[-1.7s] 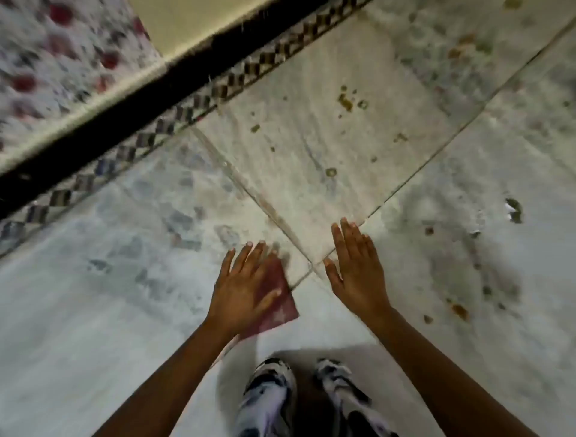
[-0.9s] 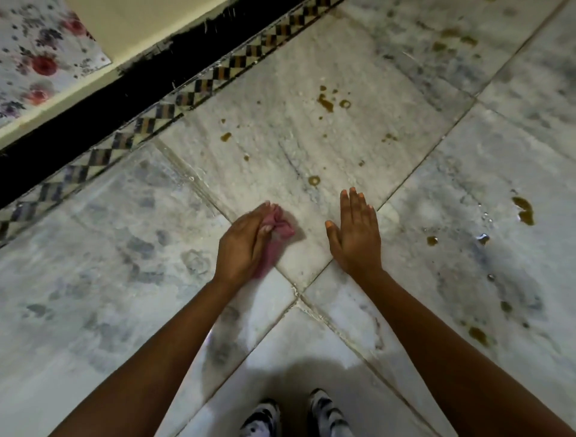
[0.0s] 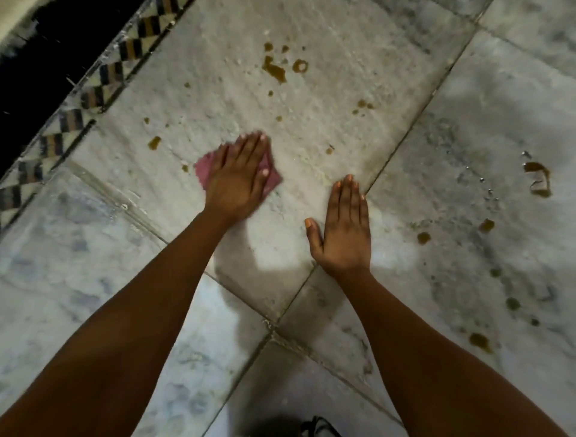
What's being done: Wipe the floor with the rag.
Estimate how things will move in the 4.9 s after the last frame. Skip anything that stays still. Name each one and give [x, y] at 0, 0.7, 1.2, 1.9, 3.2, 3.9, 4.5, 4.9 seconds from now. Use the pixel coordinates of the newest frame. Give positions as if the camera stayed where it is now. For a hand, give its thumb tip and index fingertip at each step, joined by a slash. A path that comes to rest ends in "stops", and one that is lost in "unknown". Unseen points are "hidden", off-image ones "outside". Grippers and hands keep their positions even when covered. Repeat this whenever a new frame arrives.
pink cleaning rag: [238, 169] [259, 199] [218, 205] [138, 189] [155, 78] [222, 122] [235, 123] [251, 37]
left hand: [264, 170]/[260, 139] [285, 205]/[284, 172] [245, 207]/[238, 174] [164, 185]/[146, 158] [179, 62]/[159, 45] [249, 121]/[241, 92] [263, 124]/[249, 92] [275, 29]/[269, 5]
right hand: [311, 216]/[341, 181] [314, 215]/[340, 183] [293, 214]/[319, 176] [254, 201]/[267, 164] [253, 202]/[265, 165] [255, 201]/[267, 166] [346, 144]/[389, 122] [348, 146]/[391, 122]

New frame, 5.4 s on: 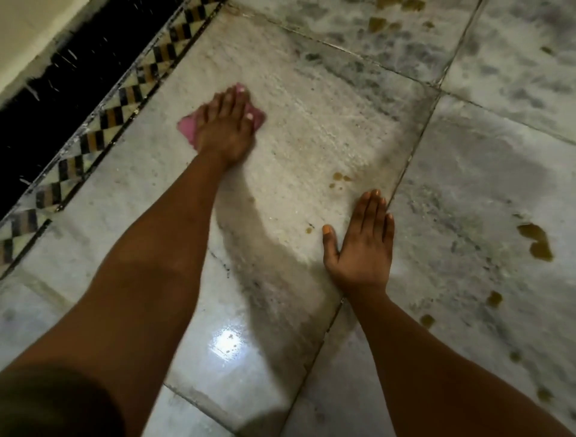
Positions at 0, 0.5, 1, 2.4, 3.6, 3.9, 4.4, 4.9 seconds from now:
pink cleaning rag: [221, 120] [183, 171] [186, 177] [307, 136] [295, 260] [228, 211] [242, 234] [330, 294]
left hand: [246, 115]/[239, 90] [211, 169]/[202, 140] [208, 181]/[206, 157] [337, 145]/[343, 122] [325, 274]/[330, 239] [258, 210]/[251, 181] [272, 240]/[272, 208] [320, 285]/[334, 269]
right hand: [328, 224]/[370, 194] [329, 223]/[370, 195] [330, 223]/[370, 195] [329, 227]/[367, 199] [352, 249]/[387, 212] [352, 249]/[388, 213] [353, 249]/[389, 213] [399, 270]/[435, 228]

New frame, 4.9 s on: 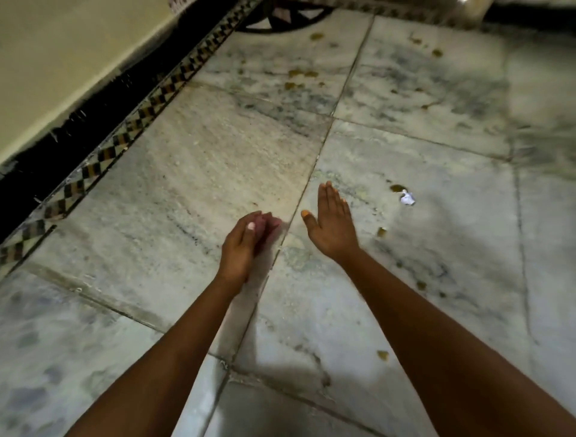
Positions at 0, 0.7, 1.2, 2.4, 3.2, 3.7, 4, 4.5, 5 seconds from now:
pink cleaning rag: [264, 231] [319, 295] [364, 324] [399, 352] [511, 314] [447, 296] [396, 262] [381, 274] [350, 287]
left hand: [254, 222]/[264, 215] [320, 278]/[328, 273] [381, 323]/[378, 302] [419, 387]/[426, 351] [541, 347]/[541, 320] [471, 327]/[467, 295] [416, 284]/[414, 256] [403, 297]/[401, 270] [366, 311]/[365, 280]
right hand: [304, 208]/[324, 183] [446, 348]/[464, 310] [470, 372]/[489, 338] [532, 412]/[568, 387] [537, 421]/[575, 398] [550, 409]/outside [491, 355]/[512, 323] [481, 343]/[498, 312] [437, 317]/[451, 284]

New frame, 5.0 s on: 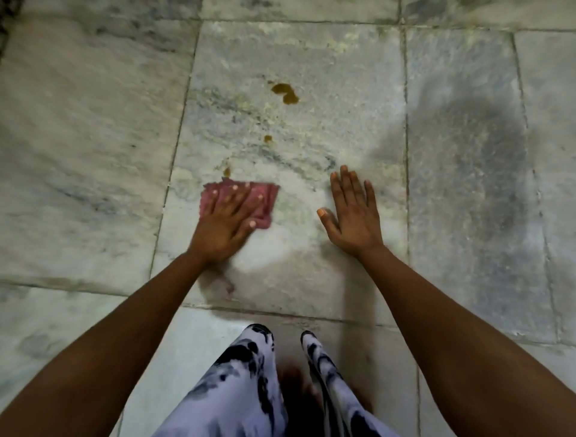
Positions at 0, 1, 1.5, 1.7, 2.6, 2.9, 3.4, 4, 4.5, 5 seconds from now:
pink cleaning rag: [239, 203] [229, 159] [264, 143] [227, 145] [244, 63] [286, 114] [293, 115] [285, 65] [279, 67] [226, 80]
left hand: [257, 220]/[257, 192] [249, 164]/[246, 141] [284, 149]/[282, 128] [245, 153]/[243, 133] [261, 47]/[253, 44] [304, 127]/[303, 104] [309, 126]/[311, 105] [305, 73]/[303, 56] [301, 77]/[297, 58] [243, 88]/[237, 68]
right hand: [321, 208]/[336, 174] [317, 192]/[327, 160] [329, 175]/[340, 146] [331, 168]/[344, 139] [336, 146]/[348, 120] stops

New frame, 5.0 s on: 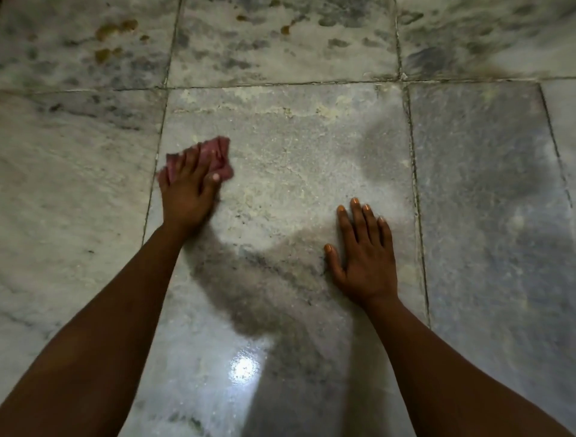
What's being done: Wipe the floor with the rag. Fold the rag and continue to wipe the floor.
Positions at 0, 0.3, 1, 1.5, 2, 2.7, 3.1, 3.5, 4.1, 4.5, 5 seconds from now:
pink cleaning rag: [195, 165] [243, 177] [226, 273] [212, 298] [193, 319] [165, 332] [216, 345] [217, 311] [172, 211] [180, 79] [249, 2]
left hand: [216, 173]/[208, 147] [260, 188]/[258, 161] [192, 243]/[245, 243] [152, 262]/[166, 257] [154, 274]/[175, 283] [120, 262]/[167, 267] [165, 340]/[233, 321] [136, 275]/[116, 226] [106, 182]/[172, 169] [102, 22]/[178, 30] outside
right hand: [330, 243]/[343, 207] [329, 244]/[342, 207] [275, 250]/[258, 250] [198, 301]/[201, 304] [180, 302]/[190, 273] [253, 258]/[252, 252] [269, 255]/[194, 284] [214, 277]/[203, 269] [193, 195]/[196, 163] [259, 18]/[264, 2] outside

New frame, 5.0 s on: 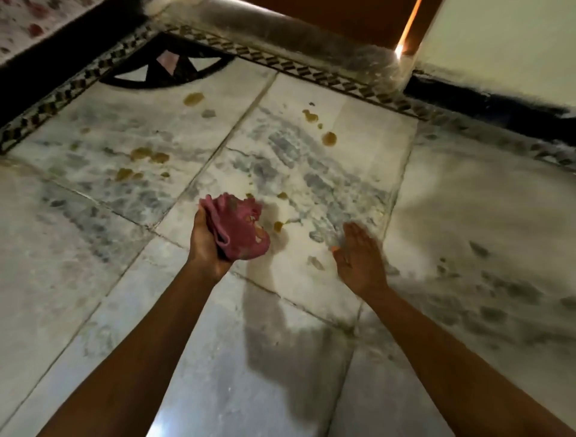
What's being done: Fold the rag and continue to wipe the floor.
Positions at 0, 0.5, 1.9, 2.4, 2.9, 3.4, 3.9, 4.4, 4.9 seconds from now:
pink cleaning rag: [236, 226] [248, 184] [222, 229] [236, 224] [251, 213] [259, 185] [236, 186] [277, 143] [257, 131]
left hand: [205, 202]/[240, 198] [236, 163]/[253, 170] [238, 223]/[232, 205] [253, 221]/[248, 202] [267, 208]/[262, 192] [273, 178]/[268, 164] [250, 178]/[246, 167] [290, 137]/[286, 123] [270, 124]/[267, 112]
right hand: [334, 246]/[346, 223] [353, 238]/[365, 223] [324, 220]/[333, 195] [324, 209]/[334, 189] [324, 210]/[334, 189] [324, 210]/[334, 190] [331, 186]/[342, 169] [332, 186]/[340, 170] [347, 158]/[362, 142]

